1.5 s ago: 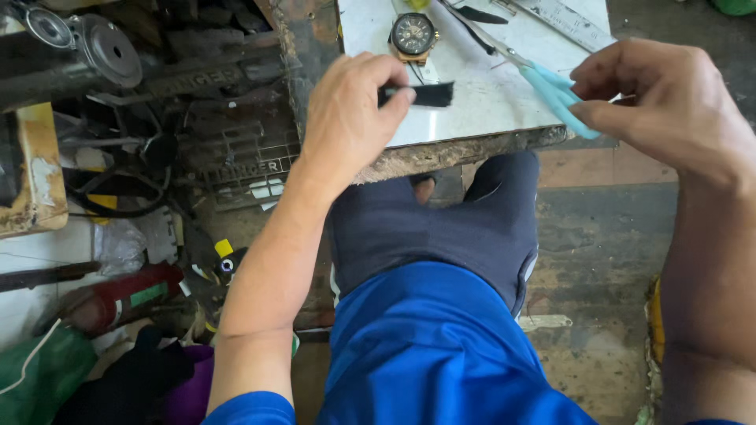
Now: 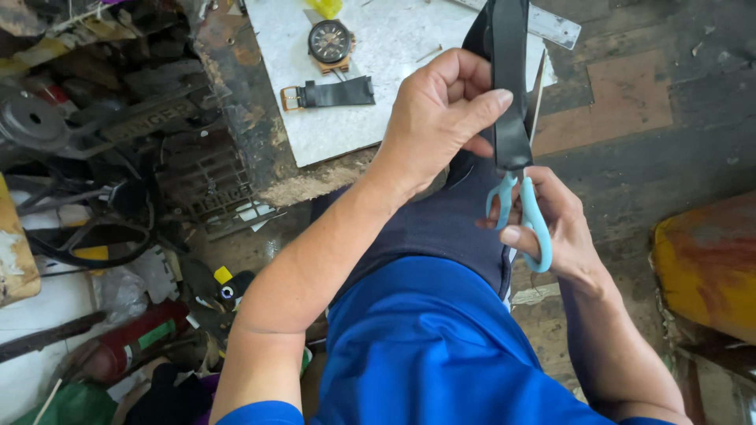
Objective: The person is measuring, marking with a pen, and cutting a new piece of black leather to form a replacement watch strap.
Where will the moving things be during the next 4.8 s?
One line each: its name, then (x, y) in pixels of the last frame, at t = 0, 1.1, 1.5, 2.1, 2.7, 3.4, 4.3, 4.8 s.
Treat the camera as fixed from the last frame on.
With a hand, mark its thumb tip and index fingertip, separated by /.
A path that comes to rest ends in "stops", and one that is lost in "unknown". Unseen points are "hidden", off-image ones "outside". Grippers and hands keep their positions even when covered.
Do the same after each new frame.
long black leather strap: (510, 83) (500, 88) (498, 88) (508, 116) (509, 117) (508, 125) (520, 157) (517, 170)
pointed black leather scrap: (476, 35) (466, 43) (463, 44) (476, 69) (474, 70) (506, 33) (534, 60) (544, 79)
left hand: (509, 98)/(496, 90) (502, 106)/(488, 97) (499, 108)/(485, 99) (504, 104)/(498, 117) (505, 103)/(499, 119) (501, 82)/(503, 87) (520, 110)/(511, 121) (526, 126)/(518, 134)
right hand: (502, 236)/(506, 191) (499, 216)/(500, 180) (497, 219)/(503, 177) (496, 224)/(502, 177) (496, 221)/(502, 174) (489, 226)/(501, 184) (498, 217)/(507, 175) (506, 217)/(512, 176)

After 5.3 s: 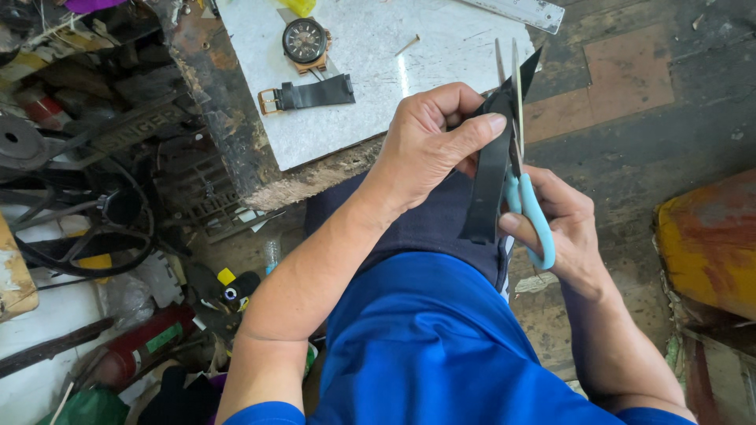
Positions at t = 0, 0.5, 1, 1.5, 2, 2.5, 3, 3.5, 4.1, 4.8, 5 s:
light blue scissors: (519, 172) (523, 173) (522, 179) (526, 183) (540, 195) (571, 182) (563, 171) (524, 173) (516, 174) (520, 171) (523, 174)
long black leather strap: (490, 169) (489, 186) (474, 197) (467, 200) (455, 204) (488, 179) (477, 131) (447, 133) (439, 141) stops
pointed black leather scrap: (526, 73) (537, 100) (536, 116) (535, 125) (537, 144) (551, 121) (525, 80) (496, 90) (481, 97) stops
left hand: (501, 121)/(492, 130) (510, 139)/(496, 150) (499, 153)/(496, 151) (502, 153)/(486, 163) (500, 163)/(485, 172) (475, 148)/(493, 122) (509, 199)/(518, 175) (504, 141)/(502, 138) (497, 145)/(496, 144) (503, 146)/(502, 149) (497, 140)/(497, 143)
right hand: (502, 221)/(505, 170) (508, 225)/(505, 174) (507, 236)/(498, 185) (522, 239)/(508, 191) (544, 250)/(532, 198) (573, 243)/(556, 200) (543, 238)/(532, 204) (500, 233)/(497, 179) (485, 241)/(476, 178) (498, 237)/(486, 167) (509, 238)/(491, 175)

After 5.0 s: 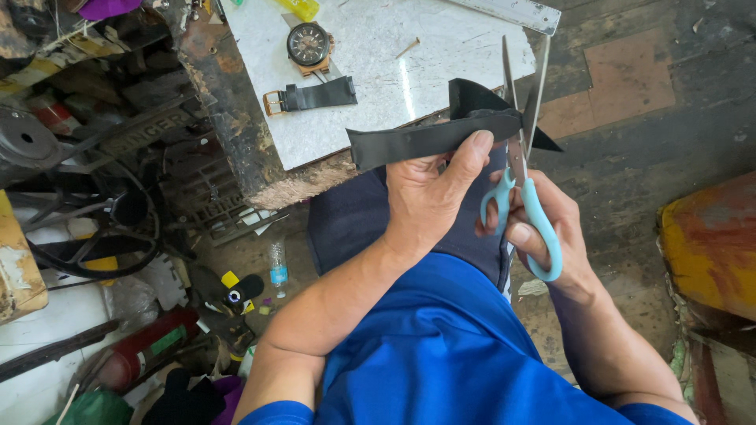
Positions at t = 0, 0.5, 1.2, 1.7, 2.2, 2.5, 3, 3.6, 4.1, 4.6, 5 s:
light blue scissors: (521, 171) (523, 182) (524, 198) (521, 202) (513, 199) (512, 196) (513, 201) (511, 201) (509, 201) (504, 205) (511, 197)
long black leather strap: (435, 138) (429, 131) (426, 118) (428, 105) (456, 90) (454, 83) (460, 84) (473, 89) (474, 88) (471, 90) (486, 109)
pointed black leather scrap: (475, 96) (477, 101) (477, 97) (482, 93) (503, 97) (505, 95) (507, 102) (520, 119) (515, 116) (509, 98) (514, 120)
left hand: (495, 137)/(495, 140) (488, 143)/(485, 147) (477, 146)/(480, 162) (476, 142)/(473, 160) (483, 135)/(467, 153) (482, 131)/(465, 150) (479, 130)/(462, 150) (488, 127)/(473, 145) (484, 123)/(474, 138) (473, 105)/(473, 108) (492, 124)/(481, 137)
right hand: (508, 233)/(490, 173) (516, 246)/(495, 193) (531, 257)/(507, 209) (525, 262)/(509, 213) (506, 253)/(492, 208) (506, 250)/(493, 207) (508, 255)/(498, 212) (503, 253)/(495, 209) (497, 250)/(495, 207) (489, 251)/(492, 212) (494, 244)/(491, 202)

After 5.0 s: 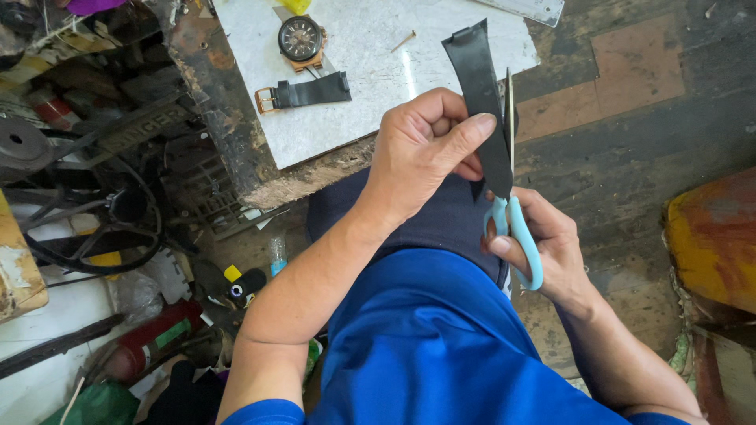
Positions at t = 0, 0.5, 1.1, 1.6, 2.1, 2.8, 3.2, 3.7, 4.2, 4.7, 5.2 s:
light blue scissors: (510, 196) (507, 196) (512, 198) (514, 198) (513, 203) (526, 197) (588, 118) (600, 35) (673, 27) (658, 67) (612, 170)
long black leather strap: (483, 106) (478, 103) (486, 126) (491, 140) (493, 139) (509, 161) (478, 149) (345, 177) (346, 191) (384, 180) (581, 143)
pointed black leather scrap: (513, 118) (504, 100) (513, 114) (517, 128) hidden hidden (631, 63) (631, 43) (631, 20) outside (630, 87)
left hand: (490, 123)/(479, 135) (485, 120)/(475, 133) (484, 109)/(478, 120) (489, 121)/(482, 131) (483, 104)/(478, 123) (509, 122)/(492, 143) (481, 133)/(466, 140) (344, 164)/(341, 143) (342, 176)/(345, 161) (381, 172)/(381, 162) (575, 154)/(586, 148)
right hand: (493, 244)/(491, 201) (488, 241)/(491, 197) (486, 242)/(491, 195) (488, 239)/(492, 193) (481, 240)/(491, 194) (486, 225)/(503, 191) (556, 165)/(554, 129) (662, 107)/(569, 54) (718, 119)/(635, 19) outside/(605, 65) (750, 236)/(561, 188)

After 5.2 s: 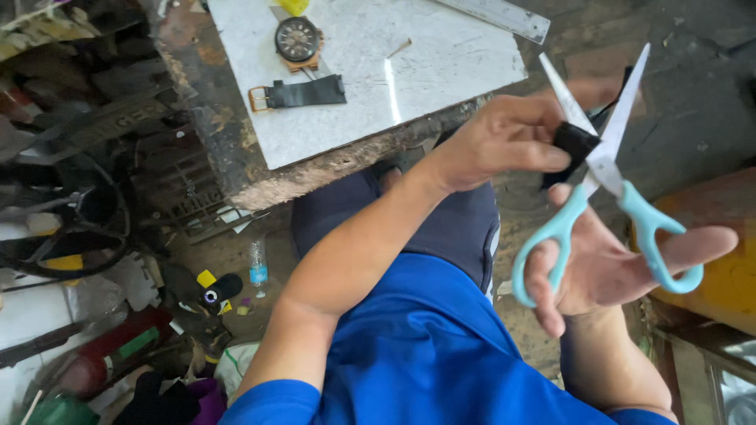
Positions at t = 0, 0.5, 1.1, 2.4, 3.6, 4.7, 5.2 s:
light blue scissors: (602, 175) (673, 144) (394, 12) (368, 20) stops
long black leather strap: (569, 151) (530, 203) (439, 186) (398, 133) (348, 129) (328, 106) (319, 107)
left hand: (564, 161)/(574, 155) (569, 183)/(569, 186) (441, 218)/(448, 184) (385, 183)/(397, 151) (348, 149)/(356, 161) (308, 116)/(301, 138) (292, 114)/(297, 136)
right hand: (722, 238)/(554, 192) (731, 215)/(617, 131) (431, 35)/outside (429, 75)/(444, 86) (359, 95)/(367, 107) (341, 126)/(337, 119) (341, 126)/(342, 120)

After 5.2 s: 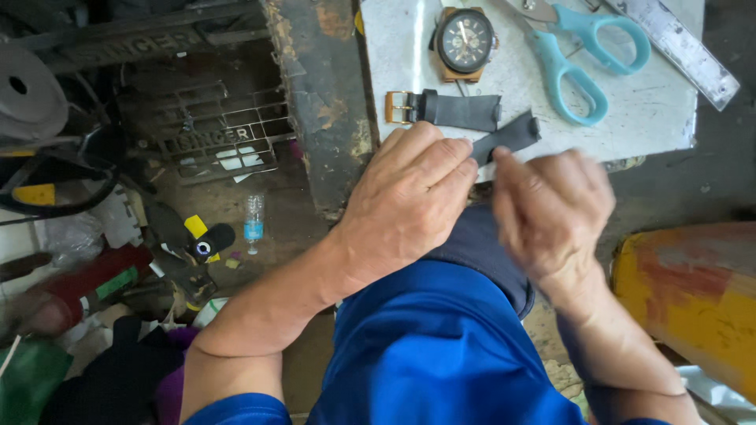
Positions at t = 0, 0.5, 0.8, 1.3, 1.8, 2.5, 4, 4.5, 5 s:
long black leather strap: (490, 145) (490, 144) (497, 147) (479, 152) (477, 136) (487, 123) (472, 116) stops
left hand: (476, 160)/(458, 179) (472, 156)/(457, 181) (478, 157)/(483, 157) (445, 169)/(439, 175) (456, 158)/(458, 146) (451, 149)/(443, 149) (436, 145)/(427, 153) (434, 144)/(424, 158) (437, 144)/(424, 160)
right hand: (498, 166)/(498, 157) (515, 153)/(511, 143) (514, 173)/(516, 149) (514, 155)/(518, 114) (515, 143)/(516, 113) outside/(688, 56) unknown

